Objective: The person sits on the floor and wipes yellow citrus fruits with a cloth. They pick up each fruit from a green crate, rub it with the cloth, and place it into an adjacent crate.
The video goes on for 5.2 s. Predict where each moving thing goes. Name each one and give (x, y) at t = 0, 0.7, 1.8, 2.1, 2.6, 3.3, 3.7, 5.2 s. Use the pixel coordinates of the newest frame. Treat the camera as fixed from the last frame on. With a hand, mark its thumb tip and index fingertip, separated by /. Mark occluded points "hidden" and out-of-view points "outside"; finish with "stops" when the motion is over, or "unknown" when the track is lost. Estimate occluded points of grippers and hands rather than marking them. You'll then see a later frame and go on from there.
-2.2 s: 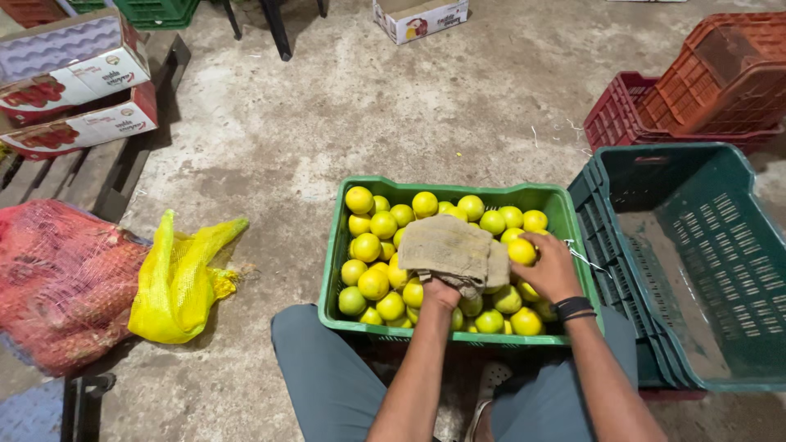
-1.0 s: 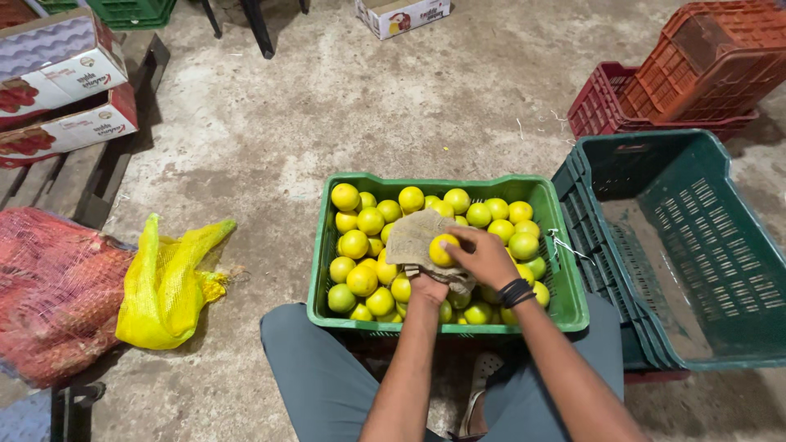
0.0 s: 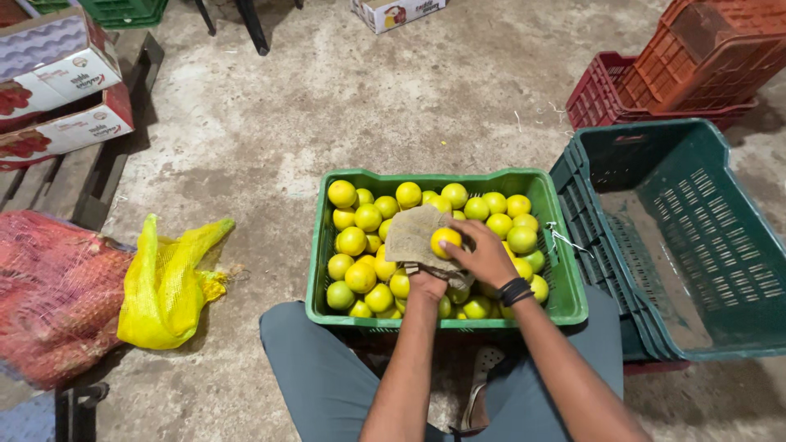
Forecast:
beige cloth: (420, 238) (422, 239) (413, 226) (405, 216) (404, 222) (413, 227) (402, 229) (385, 236)
yellow citrus fruit: (446, 243) (452, 237) (441, 226) (438, 215) (424, 228) (485, 245) (678, 256) (678, 272)
left hand: (409, 239)/(430, 223) (410, 240)/(433, 224) (401, 224)/(426, 206) (394, 214)/(420, 198) (387, 217)/(415, 201) (380, 220)/(411, 199) (369, 221)/(397, 201) (375, 233)/(404, 215)
right hand: (442, 244)/(449, 220) (446, 251)/(455, 218) (441, 240)/(451, 212) (437, 232)/(452, 200) (426, 226)/(431, 212) (486, 247)/(485, 229) (680, 235)/(695, 231) (409, 239)/(410, 217)

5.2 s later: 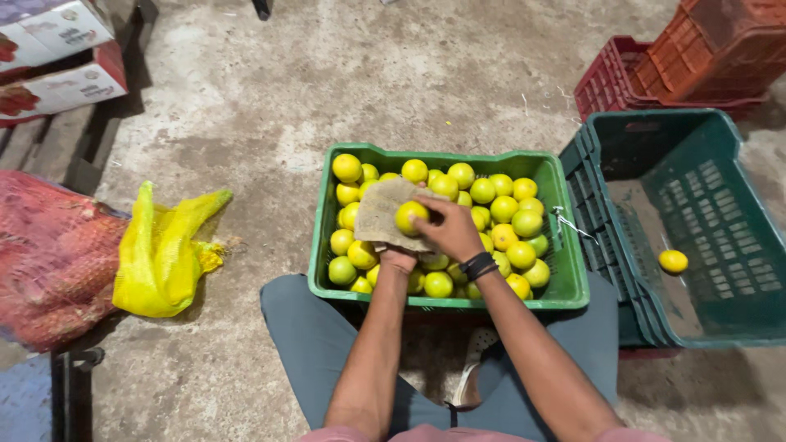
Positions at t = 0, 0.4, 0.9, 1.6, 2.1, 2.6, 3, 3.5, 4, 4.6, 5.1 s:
yellow-green citrus fruit: (411, 219) (425, 217) (424, 216) (430, 212) (419, 218) (417, 230) (419, 229) (421, 222) (435, 225) (440, 227) (418, 218)
left hand: (380, 212)/(410, 194) (388, 211)/(413, 193) (386, 212)/(414, 189) (383, 217)/(410, 201) (382, 216)/(415, 195) (385, 214)/(419, 194) (393, 215)/(422, 197) (393, 212)/(425, 195) (400, 210)/(432, 193) (390, 215)/(414, 196) (386, 216)/(417, 195)
right hand: (416, 218)/(418, 196) (416, 231)/(421, 197) (415, 233)/(426, 200) (422, 219)/(430, 191) (419, 223)/(425, 191) (416, 237)/(422, 204) (414, 248)/(414, 208) (415, 244)/(421, 206) (427, 243)/(423, 209) (430, 242)/(428, 208) (413, 235)/(420, 207)

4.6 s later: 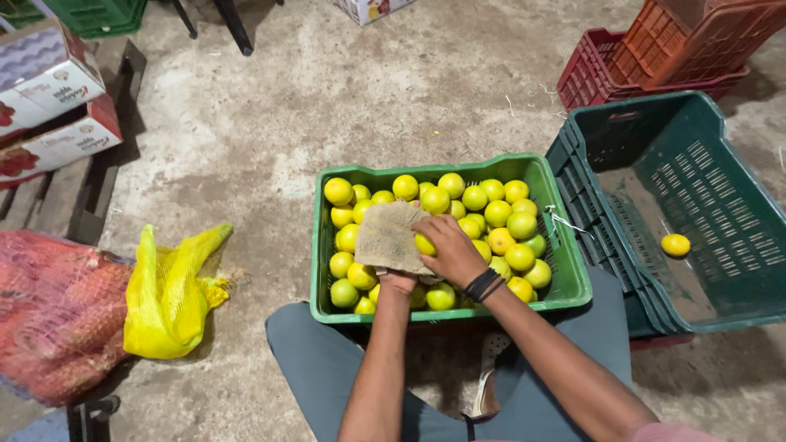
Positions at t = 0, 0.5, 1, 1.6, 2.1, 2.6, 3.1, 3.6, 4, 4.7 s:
yellow-green citrus fruit: (427, 242) (404, 235) (414, 232) (409, 235) (407, 239) (404, 238) (412, 237) (414, 226) (414, 227) (406, 237)
right hand: (419, 257)/(413, 224) (400, 252)/(405, 224) (407, 253)/(406, 217) (406, 257)/(410, 219) (405, 255)/(405, 218) (403, 257)/(405, 219) (408, 254)/(410, 217) (409, 245)/(416, 208) (409, 245)/(419, 210) (410, 252)/(409, 219)

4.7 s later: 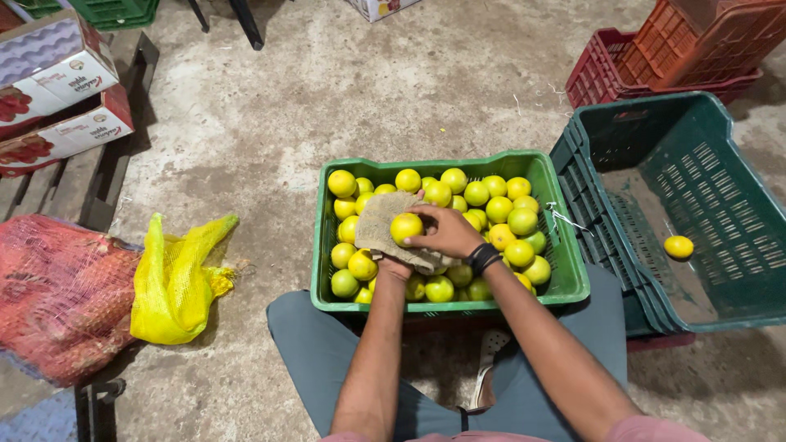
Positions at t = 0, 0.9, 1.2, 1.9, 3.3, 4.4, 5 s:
beige cloth: (393, 228) (398, 230) (396, 226) (413, 229) (397, 226) stops
yellow-green citrus fruit: (407, 228) (412, 231) (419, 220) (684, 205) (416, 231) (414, 236) (416, 224)
right hand: (410, 243)/(410, 211) (409, 245)/(414, 215) (415, 236)/(422, 207) (664, 210)/(709, 197) (412, 244)/(412, 212) (414, 238)/(419, 217) (410, 239)/(422, 205)

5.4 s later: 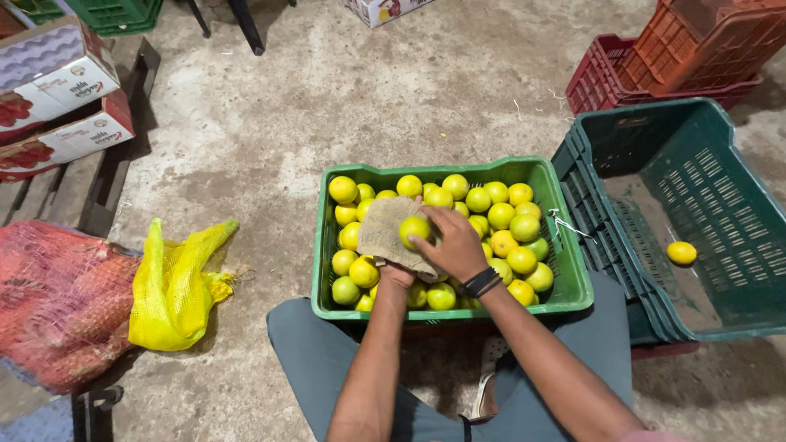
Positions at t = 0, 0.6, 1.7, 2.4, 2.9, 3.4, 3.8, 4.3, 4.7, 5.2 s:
left hand: (375, 219)/(404, 197) (375, 220)/(403, 197) (380, 229)/(403, 213) (384, 225)/(405, 210) (377, 226)/(404, 208) (382, 221)/(407, 202) (384, 225)/(404, 207) (379, 227)/(406, 208) (385, 226)/(409, 213) (384, 227)/(410, 215)
right hand: (409, 244)/(420, 211) (415, 239)/(425, 206) (408, 237)/(414, 207) (407, 245)/(411, 203) (409, 245)/(414, 205) (412, 244)/(421, 205) (410, 233)/(417, 206) (420, 226)/(423, 204) (404, 252)/(406, 220) (414, 252)/(413, 215)

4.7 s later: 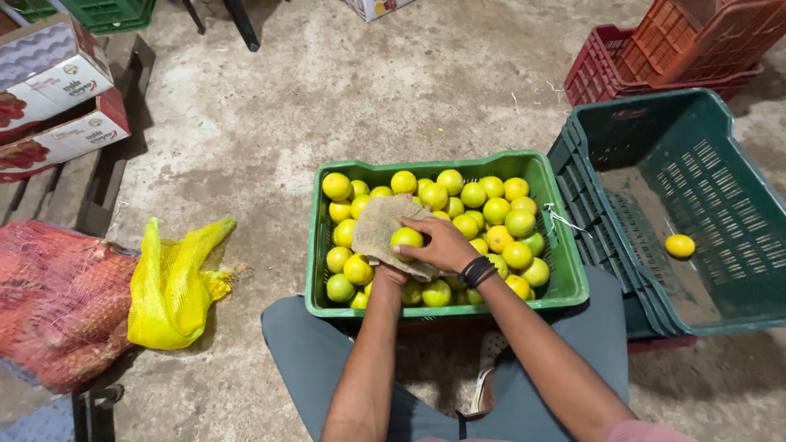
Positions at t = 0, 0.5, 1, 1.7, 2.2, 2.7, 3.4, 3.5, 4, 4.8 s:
yellow-green citrus fruit: (407, 242) (403, 236) (414, 222) (410, 226) (408, 214) (414, 212) (403, 239) (405, 240) (407, 236) (406, 244)
right hand: (399, 250)/(400, 218) (408, 251)/(408, 213) (406, 244)/(420, 205) (410, 244)/(411, 207) (408, 238)/(413, 200) (409, 239)/(412, 198) (403, 256)/(396, 220) (406, 258)/(399, 220) (402, 252)/(402, 217) (402, 262)/(394, 227)

